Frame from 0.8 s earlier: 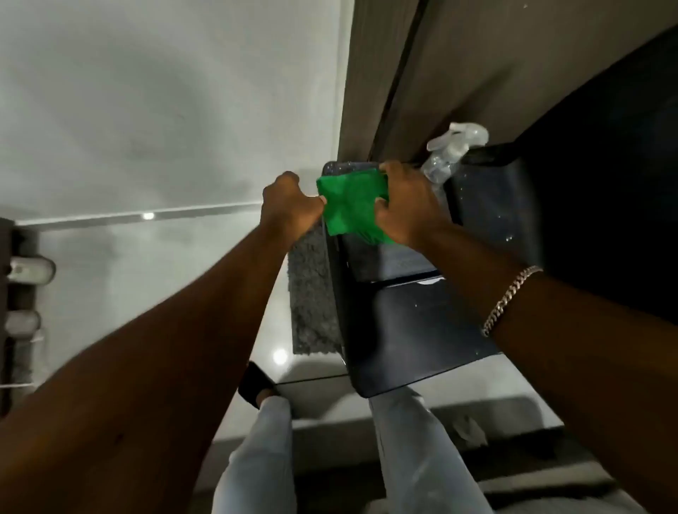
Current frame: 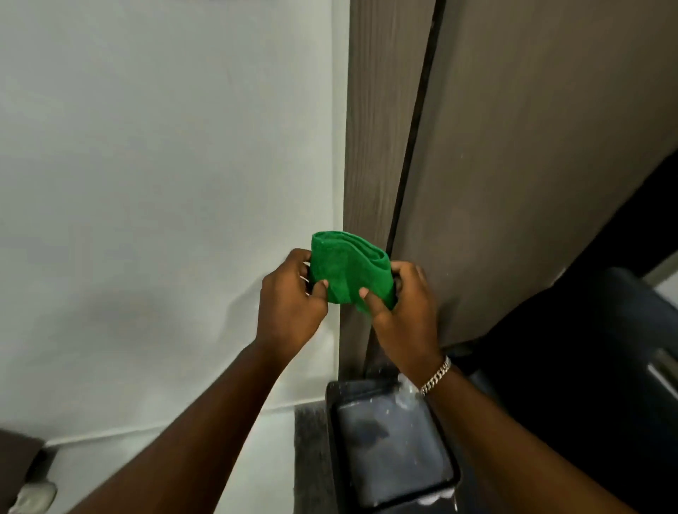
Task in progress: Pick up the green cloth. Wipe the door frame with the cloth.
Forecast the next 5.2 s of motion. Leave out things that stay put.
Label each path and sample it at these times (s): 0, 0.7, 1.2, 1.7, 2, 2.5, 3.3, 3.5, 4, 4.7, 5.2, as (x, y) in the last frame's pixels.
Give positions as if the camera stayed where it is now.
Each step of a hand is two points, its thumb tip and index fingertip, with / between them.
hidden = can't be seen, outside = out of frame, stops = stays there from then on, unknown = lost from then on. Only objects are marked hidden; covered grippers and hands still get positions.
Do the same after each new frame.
folded green cloth: (352, 269) outside outside outside outside outside outside outside outside outside outside
left hand: (324, 282)/(317, 262) outside outside unknown
right hand: (364, 292)/(380, 274) outside outside outside outside outside outside outside outside outside outside

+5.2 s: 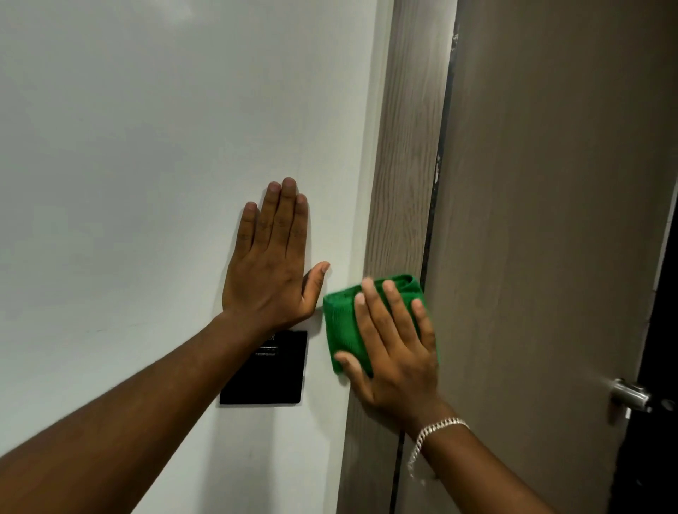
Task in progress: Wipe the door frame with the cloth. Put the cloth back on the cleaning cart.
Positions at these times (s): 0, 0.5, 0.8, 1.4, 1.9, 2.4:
folded green cloth: (373, 323) (377, 284) (376, 299) (377, 396) outside outside
left hand: (323, 260)/(296, 194) (321, 264)/(299, 201) (355, 305)/(336, 262) (349, 399)/(344, 370) outside outside
right hand: (341, 342)/(367, 288) (353, 295)/(376, 243) (398, 311)/(402, 248) (388, 414)/(401, 365) outside outside

